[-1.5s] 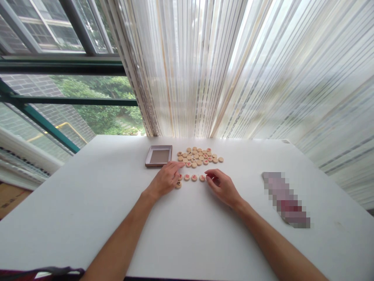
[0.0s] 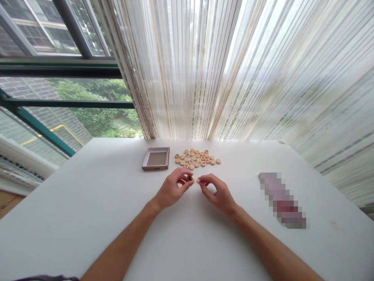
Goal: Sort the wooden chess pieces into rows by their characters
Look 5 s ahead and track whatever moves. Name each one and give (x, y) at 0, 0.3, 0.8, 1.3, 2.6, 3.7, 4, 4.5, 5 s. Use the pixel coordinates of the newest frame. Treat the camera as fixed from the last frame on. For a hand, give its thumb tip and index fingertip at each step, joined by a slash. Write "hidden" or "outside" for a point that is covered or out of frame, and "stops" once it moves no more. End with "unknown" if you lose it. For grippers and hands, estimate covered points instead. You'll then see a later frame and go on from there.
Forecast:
round wooden chess piece with black character: (192, 179) (195, 184) (198, 185) (201, 180) (196, 183) stops
left hand: (194, 181)/(193, 176) (198, 187)/(197, 181) (196, 184)/(196, 183) (178, 176)/(177, 173) (194, 189)/(197, 180) (195, 189)/(197, 179) (196, 189)/(198, 180) stops

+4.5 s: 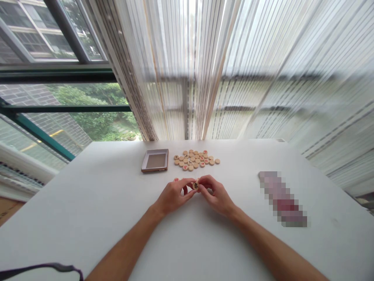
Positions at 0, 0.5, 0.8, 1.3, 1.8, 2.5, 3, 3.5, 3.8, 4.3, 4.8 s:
left hand: (195, 191)/(197, 181) (194, 192)/(197, 183) (194, 194)/(200, 186) (194, 192)/(197, 183) (194, 191)/(197, 181) (196, 189)/(195, 182) (198, 192)/(192, 188) (195, 187)/(193, 188) (192, 185)/(195, 184) (195, 188)/(196, 181) (195, 192)/(197, 181)
right hand: (199, 185)/(198, 184) (197, 190)/(200, 186) (196, 188)/(202, 188) (199, 185)/(203, 186) (199, 189)/(199, 183) (197, 192)/(197, 185) (196, 194)/(196, 191) (194, 194)/(196, 190) (195, 192)/(196, 187) (197, 190)/(197, 185) (199, 188)/(197, 183)

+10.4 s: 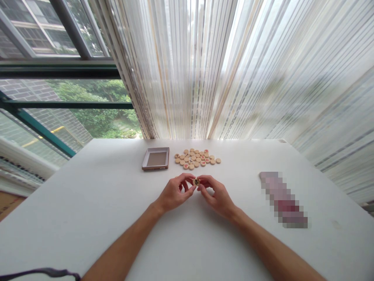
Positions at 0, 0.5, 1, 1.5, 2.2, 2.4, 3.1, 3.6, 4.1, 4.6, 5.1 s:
round wooden chess piece with black character: (196, 182) (195, 185) (190, 181) (184, 186) (183, 188) stops
round wooden chess piece with red character: (203, 163) (203, 163) (203, 163) (203, 163) (203, 163) (203, 163) (203, 163) (203, 163) (203, 163) (203, 164) (207, 173)
left hand: (195, 187)/(196, 179) (196, 193)/(198, 187) (190, 186)/(190, 179) (186, 192)/(186, 184) (185, 193)/(186, 186) (185, 192)/(186, 186) (185, 191)/(185, 186) (185, 191)/(185, 184) (184, 180)/(184, 180) (188, 181)/(188, 177) (188, 181)/(188, 178)
right hand: (200, 187)/(197, 180) (197, 189)/(199, 188) (199, 186)/(198, 185) (200, 186)/(198, 185) (200, 186)/(198, 183) (200, 186)/(198, 184) (204, 180)/(202, 179) (211, 173)/(208, 172) (210, 173)/(206, 167) (209, 175)/(201, 165) (208, 173)/(206, 171)

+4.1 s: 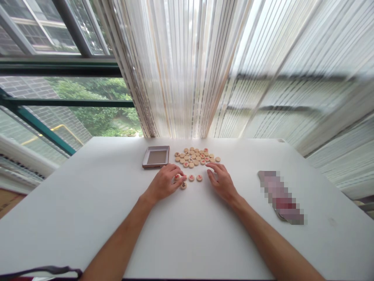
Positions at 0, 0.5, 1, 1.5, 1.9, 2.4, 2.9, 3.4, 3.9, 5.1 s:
round wooden chess piece with red character: (203, 162) (203, 162) (207, 170) (201, 174) (195, 179) (196, 180) (194, 179) (195, 179) (195, 183) (196, 179)
left hand: (185, 178)/(184, 177) (188, 178)/(188, 175) (188, 178)/(188, 175) (190, 179)/(191, 175) (196, 183)/(194, 178) (195, 181)/(194, 177) (195, 183)/(195, 177) (195, 185)/(195, 178) (195, 189)/(198, 179) (194, 183)/(197, 175)
right hand: (210, 171)/(205, 165) (208, 173)/(201, 163) (208, 171)/(206, 169) (203, 177)/(200, 170) (198, 187)/(194, 180) (199, 186)/(196, 180) (200, 184)/(196, 178) (200, 184)/(197, 178) (198, 186)/(198, 183) (199, 184)/(198, 178)

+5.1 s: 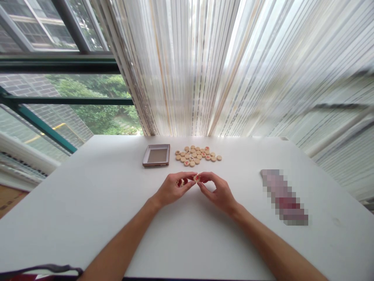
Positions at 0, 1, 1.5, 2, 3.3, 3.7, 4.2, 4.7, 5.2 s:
left hand: (195, 182)/(198, 174) (197, 185)/(197, 178) (197, 184)/(195, 180) (195, 181)/(197, 178) (195, 190)/(197, 180) (195, 190)/(198, 182) (195, 189)/(198, 179) (196, 185)/(198, 177) (197, 185)/(197, 178)

